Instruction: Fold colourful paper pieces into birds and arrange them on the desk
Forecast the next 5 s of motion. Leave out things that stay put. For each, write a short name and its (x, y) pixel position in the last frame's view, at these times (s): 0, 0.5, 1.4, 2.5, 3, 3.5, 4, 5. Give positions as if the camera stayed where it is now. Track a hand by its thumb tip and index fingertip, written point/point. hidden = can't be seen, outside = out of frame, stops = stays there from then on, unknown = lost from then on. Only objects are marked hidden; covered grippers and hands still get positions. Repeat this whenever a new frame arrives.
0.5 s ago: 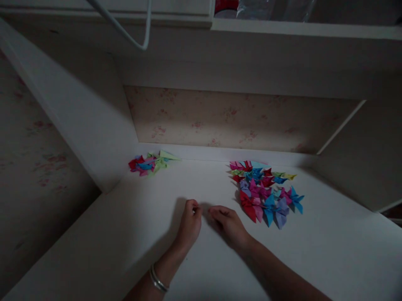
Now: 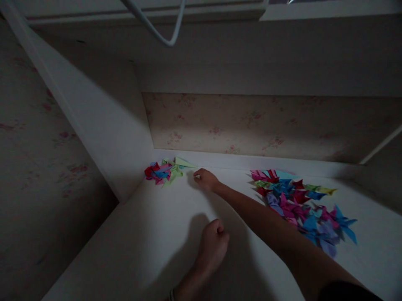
light green paper plane: (183, 163) (182, 162) (237, 227) (236, 231) stops
left hand: (221, 236)/(220, 235) (225, 237)/(224, 236) (245, 231)/(238, 242) (249, 244)/(239, 249) (248, 245)/(239, 249) (250, 246)/(242, 249) (250, 248)/(245, 246) (248, 245)/(246, 244)
right hand: (195, 178)/(193, 176) (187, 173)/(187, 169) (250, 244)/(241, 242) (253, 244)/(243, 246) (253, 244)/(243, 247) (252, 245)/(243, 248) (252, 244)/(243, 247) (252, 248)/(242, 249)

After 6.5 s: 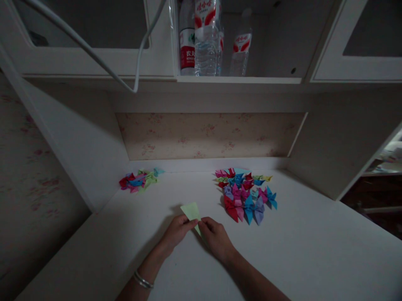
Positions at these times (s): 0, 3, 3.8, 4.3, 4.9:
light green paper plane: (192, 213) (244, 172) stops
left hand: (199, 219)/(201, 222) (192, 213)/(193, 219) (194, 217)/(194, 222) (187, 212)/(188, 216) (139, 186)/(138, 186)
right hand: (201, 222)/(197, 226) (243, 164)/(243, 164) (209, 233)/(207, 238) (209, 237)/(206, 242) (208, 242)/(204, 248)

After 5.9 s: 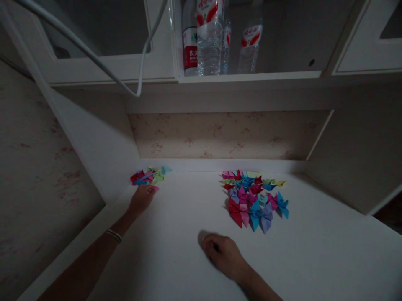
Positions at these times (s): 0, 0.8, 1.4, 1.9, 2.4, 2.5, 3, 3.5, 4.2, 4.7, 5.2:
right hand: (207, 244)/(204, 250) (214, 222)/(212, 219) (220, 220)/(220, 214) (218, 221)/(219, 216) (218, 221)/(218, 217) (218, 221)/(218, 217) (219, 221)/(219, 217) (219, 220)/(221, 215) stops

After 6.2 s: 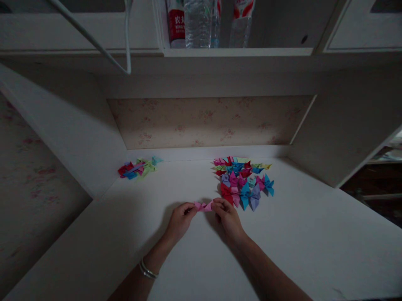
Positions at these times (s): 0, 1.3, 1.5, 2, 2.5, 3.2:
pink paper boat: (203, 207) (205, 209) (204, 210) (210, 185) (250, 163) (261, 167)
left hand: (198, 207)/(200, 209) (198, 206)/(197, 205) (197, 208)/(197, 209) (203, 184)/(203, 186) (246, 164)/(248, 166) (255, 165)/(256, 166)
right hand: (213, 203)/(215, 202) (213, 205)/(210, 201) (213, 205)/(210, 201) (210, 208)/(208, 209) (203, 211)/(203, 213) (201, 214)/(199, 218)

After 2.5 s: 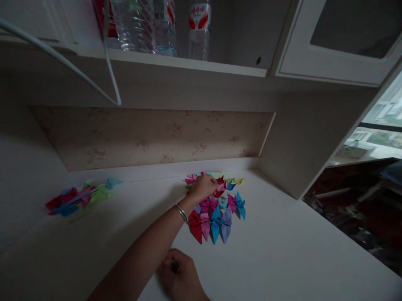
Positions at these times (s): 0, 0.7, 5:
pink paper boat: (220, 184) (232, 185) (227, 197)
light blue paper crane: (112, 183) (112, 183) (140, 225)
left hand: (215, 186)/(218, 188) (225, 184)/(228, 184) (131, 241)/(139, 240)
right hand: (155, 266)/(158, 266) (158, 264)/(156, 270) (151, 245)/(138, 232)

